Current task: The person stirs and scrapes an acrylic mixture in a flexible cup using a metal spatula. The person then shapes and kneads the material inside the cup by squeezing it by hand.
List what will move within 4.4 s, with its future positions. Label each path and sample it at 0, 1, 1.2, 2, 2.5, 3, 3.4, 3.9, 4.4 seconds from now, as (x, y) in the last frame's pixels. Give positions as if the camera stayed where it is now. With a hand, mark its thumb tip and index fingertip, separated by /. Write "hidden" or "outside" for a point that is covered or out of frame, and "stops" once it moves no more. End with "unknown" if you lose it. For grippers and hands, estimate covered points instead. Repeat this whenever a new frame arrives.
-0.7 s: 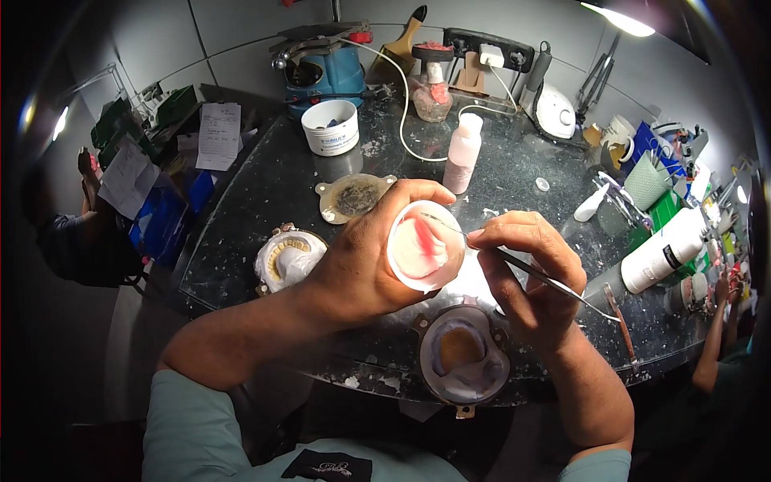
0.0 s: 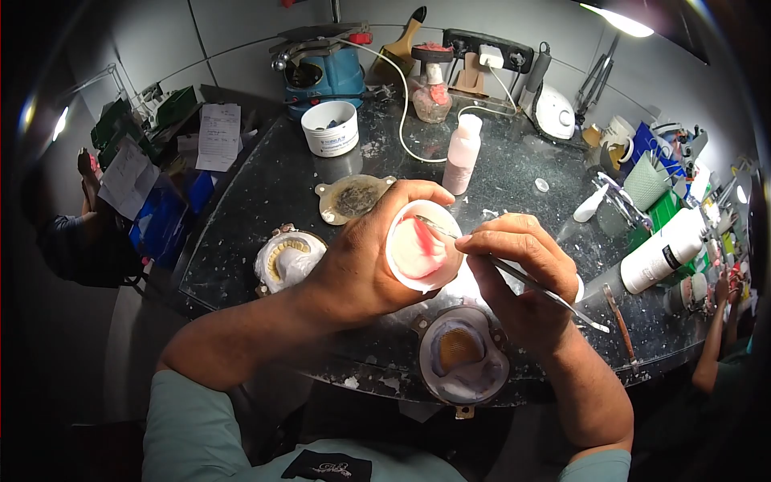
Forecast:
flexible white mixing cup with pink acrylic: (424, 246) (417, 251) (416, 251) (425, 258) (473, 249) (452, 249) (450, 262) (458, 257) (420, 239)
metal spatula: (512, 271) (506, 205) (494, 210) hidden hidden (523, 234) stops
left hand: (457, 274)/(444, 199) (448, 268)/(454, 225) (448, 272)/(451, 225) (455, 305)/(445, 170) (464, 302)/(461, 209) (368, 231)/(476, 244) (393, 246)/(476, 260) (435, 303)/(482, 263) (443, 300)/(453, 244)
right hand: (476, 257)/(471, 244) (490, 217)/(494, 216) (496, 231)/(501, 213) (455, 310)/(461, 205) (443, 294)/(484, 207) (436, 341)/(472, 203) (498, 231)/(473, 214) (525, 194)/(517, 205) (515, 231)/(500, 156)

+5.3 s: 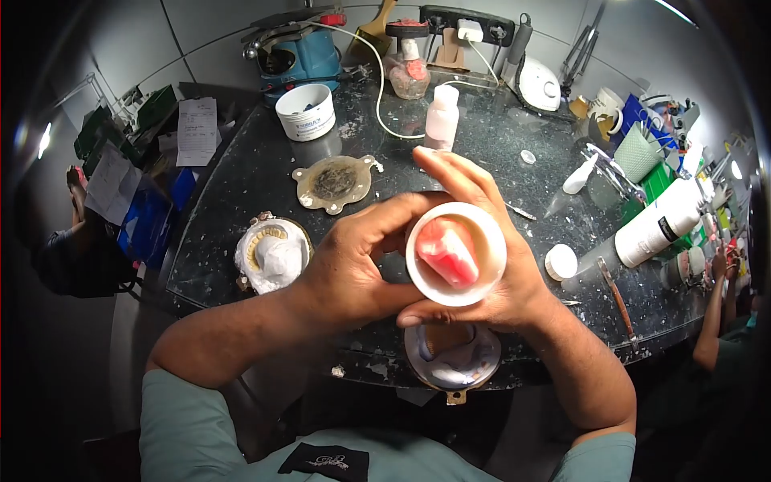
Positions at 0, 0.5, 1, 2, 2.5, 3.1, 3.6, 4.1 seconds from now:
flexible white mixing cup with pink acrylic: (455, 254) (448, 264) (435, 262) (426, 292) (449, 233) (445, 227) (425, 211) (397, 225)
left hand: (443, 299)/(445, 213) (430, 338)/(464, 245) (441, 300)/(451, 237) (423, 351)/(454, 277) (441, 285)/(432, 177) (427, 283)/(456, 210) (430, 258)/(433, 192) (433, 268)/(420, 220)
right hand: (405, 322)/(419, 170) (423, 327)/(402, 244) (413, 317)/(401, 237) (431, 356)/(389, 231) (422, 293)/(425, 191) (436, 277)/(427, 193) (431, 281)/(454, 131) (480, 193)/(476, 144)

